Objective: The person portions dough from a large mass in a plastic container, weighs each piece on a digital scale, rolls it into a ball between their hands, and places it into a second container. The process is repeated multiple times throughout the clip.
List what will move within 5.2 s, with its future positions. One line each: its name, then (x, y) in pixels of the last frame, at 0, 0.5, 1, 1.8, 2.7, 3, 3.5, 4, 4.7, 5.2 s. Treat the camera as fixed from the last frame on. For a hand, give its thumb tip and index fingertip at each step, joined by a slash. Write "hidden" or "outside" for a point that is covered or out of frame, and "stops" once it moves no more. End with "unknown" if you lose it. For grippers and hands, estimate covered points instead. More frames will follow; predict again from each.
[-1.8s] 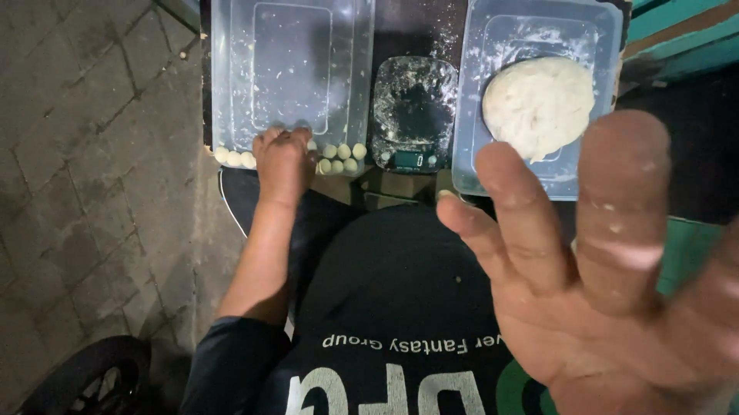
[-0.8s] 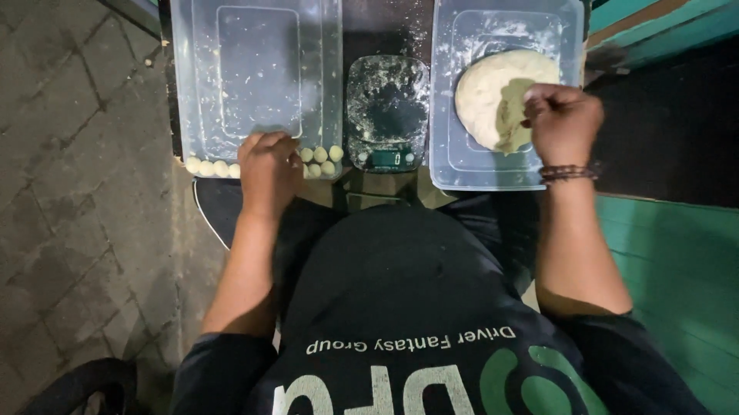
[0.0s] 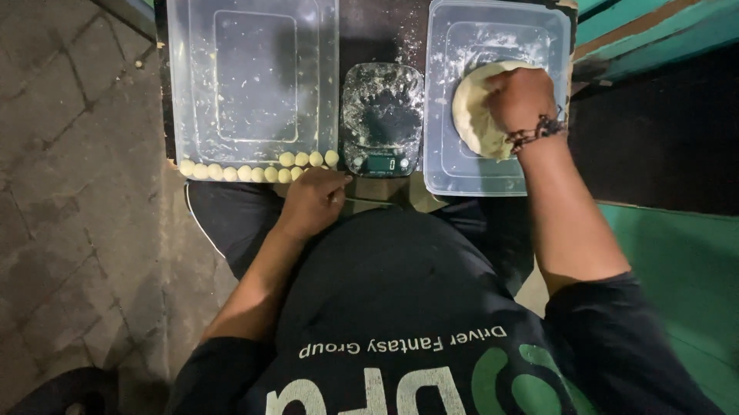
right hand: (492, 94)/(486, 80) (477, 107)/(478, 103) (487, 78)/(488, 78) (493, 86)/(486, 84) (384, 115)/(383, 107) (379, 124)/(380, 124) (468, 96)/(469, 92) (486, 103)/(480, 94) (489, 92)/(489, 91) (407, 109)/(400, 107)

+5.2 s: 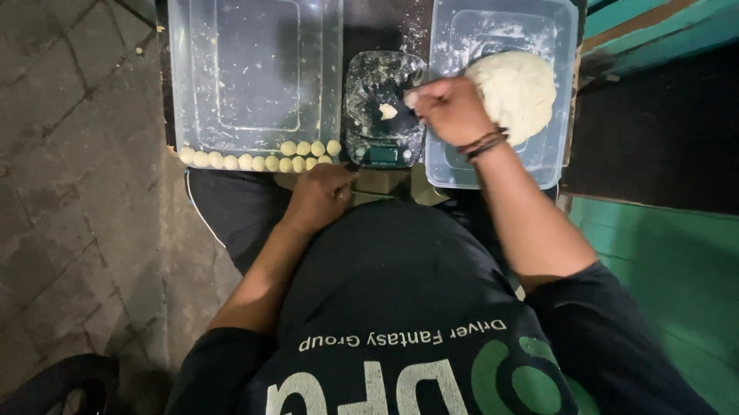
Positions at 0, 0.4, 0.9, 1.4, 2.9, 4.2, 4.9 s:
left hand: (345, 184)/(357, 176) (345, 186)/(355, 178) (345, 185)/(357, 177) (345, 185)/(357, 176) (462, 164)/(467, 91) (465, 176)/(455, 67) (465, 199)/(472, 92)
right hand: (413, 99)/(406, 97) (389, 110)/(384, 111) (414, 92)/(402, 84) (398, 108)/(384, 91) (401, 117)/(407, 97) (453, 107)/(401, 104) (469, 167)/(459, 101)

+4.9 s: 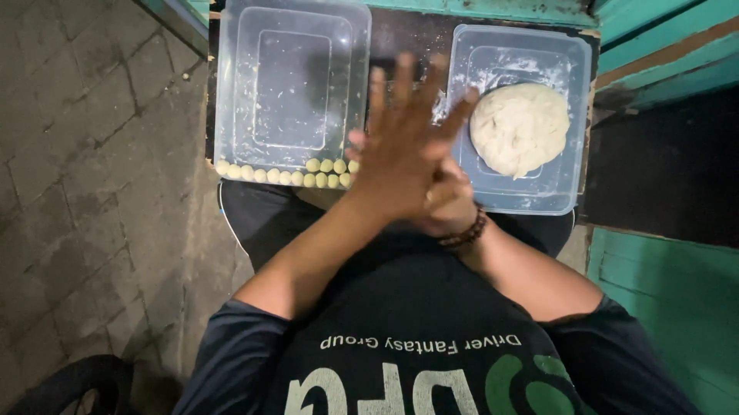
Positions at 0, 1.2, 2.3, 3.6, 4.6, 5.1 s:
left hand: (473, 208)/(481, 111) (469, 176)/(467, 90) (481, 175)/(487, 102) (464, 186)/(462, 87) (458, 203)/(462, 99) (479, 216)/(489, 119)
right hand: (480, 182)/(471, 121) (485, 118)/(418, 143) (498, 191)/(484, 101) (469, 115)/(393, 102) (493, 96)/(425, 121) (492, 86)/(409, 72)

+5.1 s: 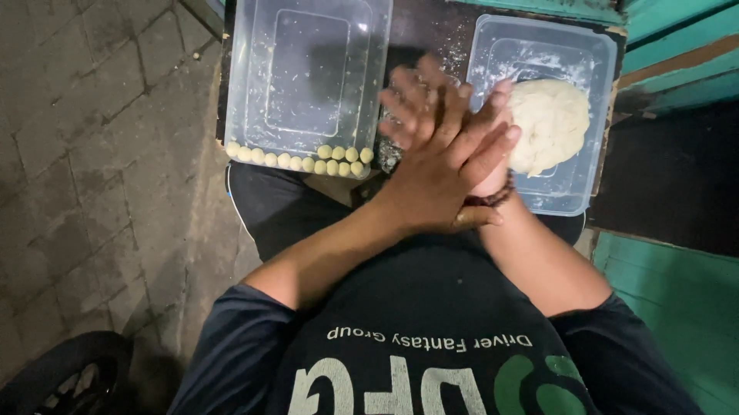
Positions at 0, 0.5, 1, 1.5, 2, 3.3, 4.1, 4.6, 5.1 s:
small dough ball: hidden hidden hidden hidden (426, 138) hidden hidden (314, 147) (314, 147)
left hand: (493, 213)/(509, 115) (493, 200)/(507, 105) (483, 189)/(495, 90) (479, 156)/(472, 66) (415, 135)/(417, 117) (312, 155)/(311, 148) (316, 149)/(315, 134) (360, 171)/(365, 163) (365, 171)/(367, 168)
right hand: (517, 80)/(431, 61) (501, 129)/(412, 76) (508, 106)/(423, 80) (463, 120)/(404, 95) (443, 116)/(417, 116) (490, 114)/(462, 114) (539, 139)/(546, 131) (537, 135)/(541, 123) (524, 136)/(534, 129)

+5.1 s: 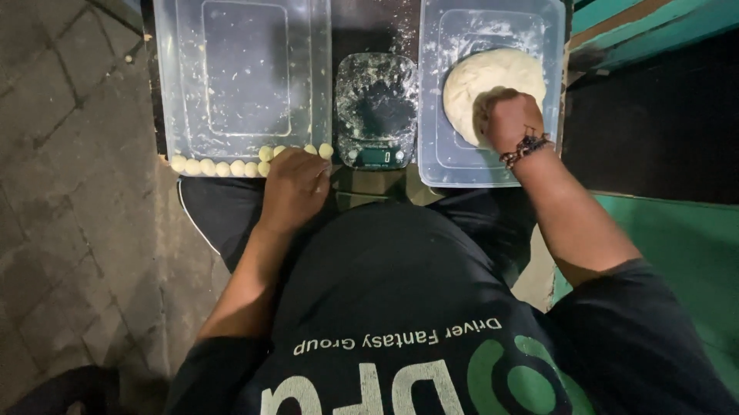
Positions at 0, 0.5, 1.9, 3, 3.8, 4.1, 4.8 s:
right hand: (486, 111)/(495, 103) (507, 99)/(513, 95) (495, 113)/(501, 110) (394, 108)/(382, 94) (454, 98)/(443, 102) (451, 107)/(447, 102) (441, 120)/(435, 109)

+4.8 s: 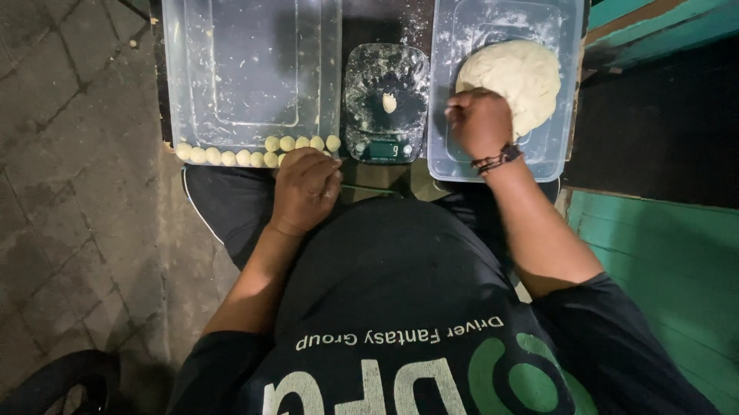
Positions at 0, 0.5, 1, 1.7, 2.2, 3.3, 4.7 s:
small dough piece: (389, 103) (386, 103) (361, 126) hidden hidden hidden hidden
left hand: (337, 169)/(339, 164) (346, 165)/(349, 160) (355, 111)/(362, 89) (468, 197)/(481, 113) (444, 192)/(437, 71) (470, 217)/(479, 121) (477, 201)/(485, 101)
right hand: (450, 116)/(444, 105) (389, 108)/(381, 95) (373, 130)/(364, 115) (444, 103)/(402, 94) (448, 147)/(398, 118) (488, 90)/(389, 73) (462, 115)/(379, 64)

